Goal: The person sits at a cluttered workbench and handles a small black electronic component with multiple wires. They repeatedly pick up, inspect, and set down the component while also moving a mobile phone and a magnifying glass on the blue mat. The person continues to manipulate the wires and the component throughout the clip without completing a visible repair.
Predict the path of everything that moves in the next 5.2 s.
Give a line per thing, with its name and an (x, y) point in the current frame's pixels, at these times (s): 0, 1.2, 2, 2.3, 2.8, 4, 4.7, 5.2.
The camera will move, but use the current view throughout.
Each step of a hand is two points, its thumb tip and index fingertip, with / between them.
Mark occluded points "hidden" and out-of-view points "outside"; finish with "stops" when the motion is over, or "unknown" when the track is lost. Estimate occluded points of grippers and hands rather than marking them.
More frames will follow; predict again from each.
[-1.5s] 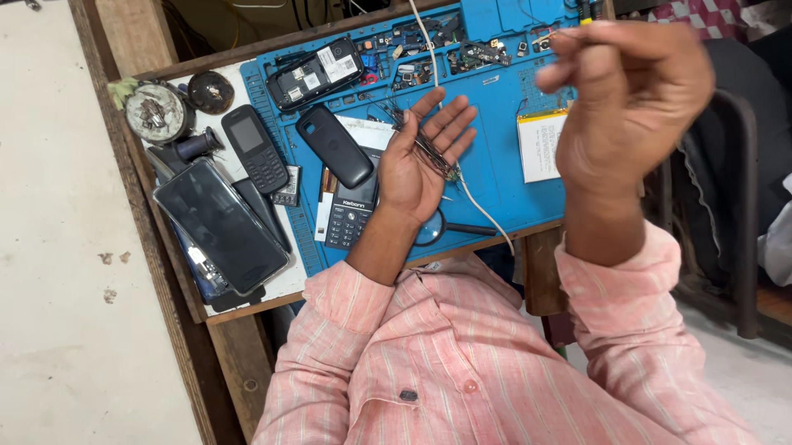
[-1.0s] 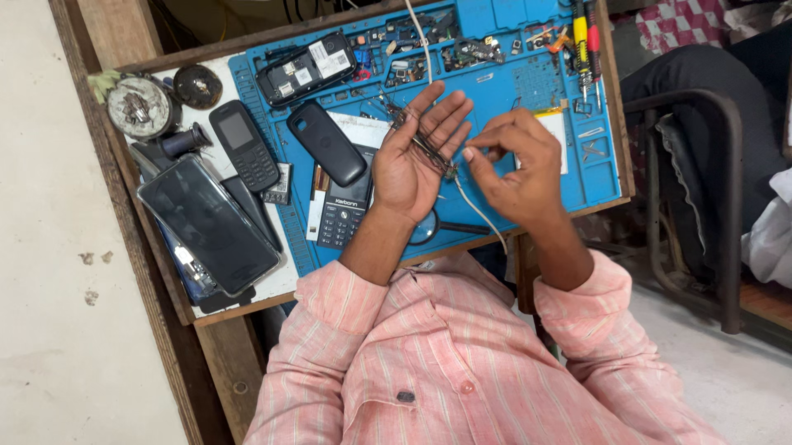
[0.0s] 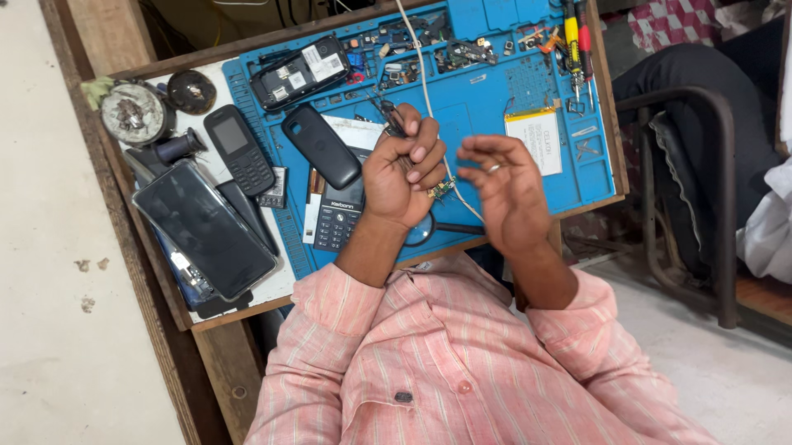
bundle of thin black wires: (401, 136) (440, 142) (460, 156) (460, 156) (449, 146) (436, 173) (448, 160) (435, 163)
left hand: (412, 138)/(408, 130) (448, 141)/(469, 156) (464, 153)/(462, 186) (466, 152)/(469, 184) (455, 139)/(476, 163) (436, 134)/(476, 127) (454, 138)/(477, 142) (432, 130)/(459, 132)
right hand: (528, 176)/(485, 136) (503, 118)/(481, 95) (480, 143)/(479, 103) (487, 140)/(494, 102) (491, 136)/(508, 107) (553, 193)/(556, 184) (479, 146)/(484, 134) (456, 176)/(459, 161)

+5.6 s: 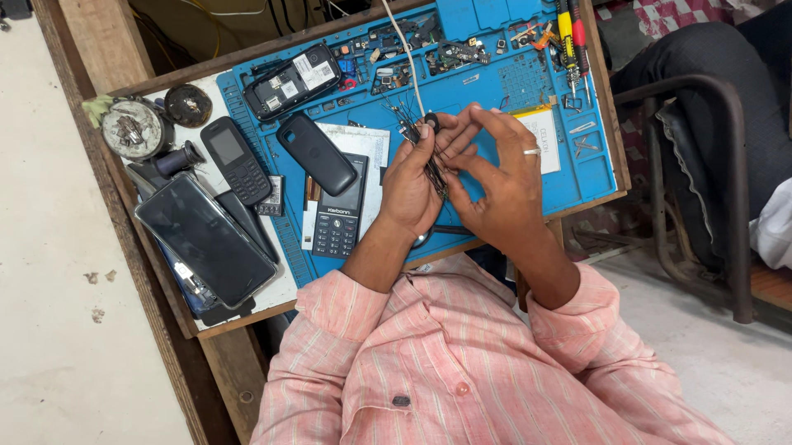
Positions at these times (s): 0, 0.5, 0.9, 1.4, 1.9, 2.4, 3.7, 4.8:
bundle of thin black wires: (428, 161) (426, 160) (420, 159) (433, 143) (450, 145) (459, 152) (463, 154) (465, 158)
left hand: (422, 125)/(450, 125) (420, 124)/(446, 127) (411, 125)/(435, 125) (438, 135)/(460, 150) (457, 140)/(475, 163) (469, 153)/(473, 180) (474, 154)/(493, 175) (473, 156)/(483, 185)
right hand: (449, 176)/(453, 160) (450, 171)/(456, 159) (453, 196)/(459, 190) (480, 178)/(497, 158) (487, 161)/(490, 128) (482, 158)/(480, 138) (476, 174)/(471, 124) (498, 190)/(511, 113)

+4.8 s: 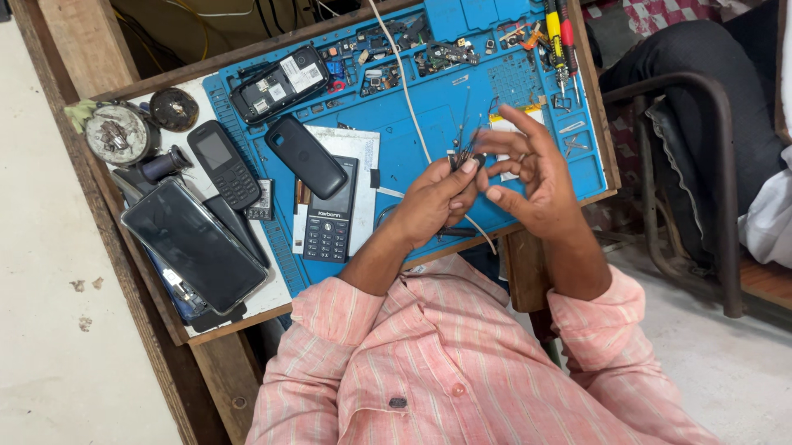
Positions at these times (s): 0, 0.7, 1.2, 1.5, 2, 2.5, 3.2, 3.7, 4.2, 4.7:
bundle of thin black wires: (459, 161) (479, 209) (466, 217) (472, 206) (486, 186) (490, 182) (342, 136) (230, 174) (259, 182) (259, 185)
left hand: (468, 158)/(478, 188) (493, 206)/(489, 230) (478, 209)/(477, 220) (479, 187)/(484, 211) (479, 176)/(485, 203) (477, 182)/(477, 210) (332, 152)/(351, 176) (224, 193)/(252, 210) (252, 201)/(279, 216) (252, 203)/(279, 221)
right hand: (492, 193)/(505, 115) (497, 228)/(471, 193) (489, 208)/(487, 193) (494, 193)/(495, 182) (505, 178)/(510, 170) (505, 183)/(508, 170) (516, 156)/(520, 136) (448, 85)/(449, 50) (479, 62)/(471, 60) (436, 86)/(434, 75)

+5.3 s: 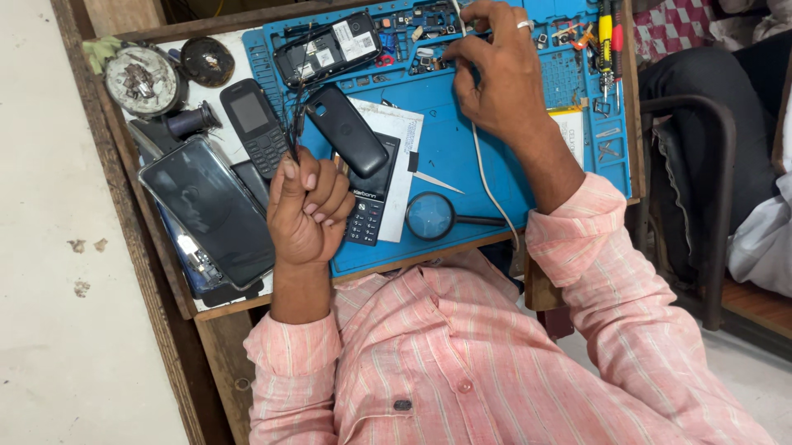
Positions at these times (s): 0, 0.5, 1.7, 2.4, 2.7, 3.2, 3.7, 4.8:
bundle of thin black wires: (293, 146) (368, 169) (391, 179) (395, 181) (400, 175) (384, 147) (361, 138) (350, 142)
opened black phone with white labels: (328, 51) (318, 55) (328, 26) (321, 59) (324, 38) stops
white cable: (476, 148) (476, 148) (476, 148) (476, 148) (476, 148) (491, 84) (552, 72) (552, 72)
left hand: (285, 160)/(307, 185) (349, 181)/(363, 191) (367, 195)/(379, 223) (371, 197)/(382, 225) (373, 193)/(382, 220) (365, 160)/(375, 175) (344, 156)/(354, 183) (333, 158)/(344, 187)
right hand: (463, 63)/(452, 56) (353, 80)/(320, 15) (346, 56)/(335, 8) (347, 88)/(335, 39) (418, 72)/(421, 16) (484, 145)/(497, 140) (525, 127)/(552, 97) (465, 133)/(467, 126)

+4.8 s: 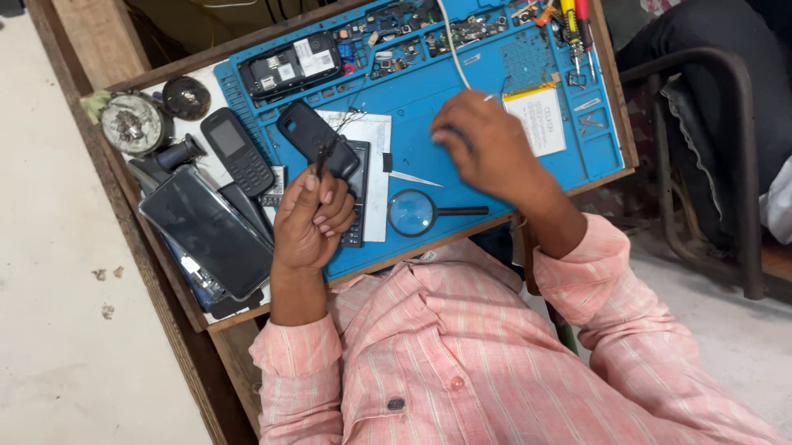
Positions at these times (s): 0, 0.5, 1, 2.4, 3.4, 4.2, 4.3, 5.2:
bundle of thin black wires: (323, 158) (324, 160) (321, 159) (321, 158) (319, 158) (293, 174) (261, 178) (164, 249)
black phone back cover: (317, 138) (317, 138) (317, 138) (317, 138) (317, 138) (317, 138) (317, 138) (333, 215)
black Karbonn keypad phone: (355, 198) (355, 198) (355, 198) (355, 198) (355, 198) (355, 198) (355, 198) (322, 252)
flat white display panel: (376, 163) (376, 163) (376, 163) (376, 163) (376, 163) (376, 163) (376, 163) (319, 195)
left hand: (308, 175)/(323, 201) (309, 176)/(326, 203) (307, 175)/(323, 201) (307, 174)/(321, 200) (305, 172)/(321, 199) (281, 185)/(301, 208) (259, 196)/(281, 215) (168, 270)/(201, 277)
right hand: (437, 136)/(438, 129) (414, 168)/(410, 163) (441, 141)/(446, 127) (510, 54)/(518, 51) (481, 62)/(487, 59) (372, 181)/(369, 124) (358, 194)/(353, 128) (369, 225)/(300, 203)

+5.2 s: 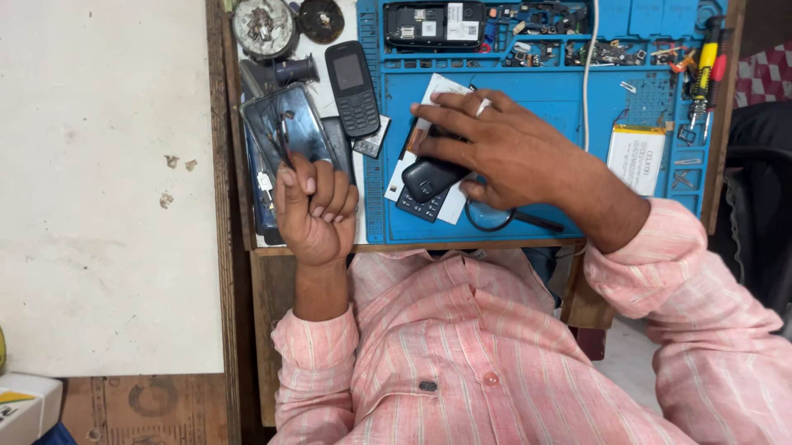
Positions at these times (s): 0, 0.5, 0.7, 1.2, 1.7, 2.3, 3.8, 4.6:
bundle of thin black wires: (286, 148) (281, 152) (280, 153) (306, 150) (326, 145) (337, 146) (369, 147) (371, 146)
black phone back cover: (436, 171) (444, 167) (460, 163) (632, 29) (509, 95) (468, 99) (462, 92) (462, 92)
black Karbonn keypad phone: (422, 201) (432, 196) (440, 192) (576, 28) (470, 100) (436, 117) (418, 95) (418, 95)
flat white display panel: (421, 148) (427, 164) (438, 161) (591, 78) (504, 135) (474, 132) (472, 125) (474, 123)
silver tweezers: (504, 171) (504, 171) (504, 171) (504, 171) (504, 171) (504, 171) (481, 184) (492, 182)
left hand: (284, 170)/(308, 188) (277, 175)/(304, 192) (277, 173)/(304, 190) (301, 168)/(325, 186) (323, 164)/(343, 186) (332, 165)/(352, 184) (359, 165)/(378, 185) (362, 164)/(380, 185)
right hand: (471, 191)/(418, 147) (491, 174)/(419, 119) (480, 169)/(458, 110) (587, 80)/(628, 18) (505, 146)/(531, 72) (479, 143)/(470, 61) (520, 156)/(530, 110) (529, 179)/(525, 170)

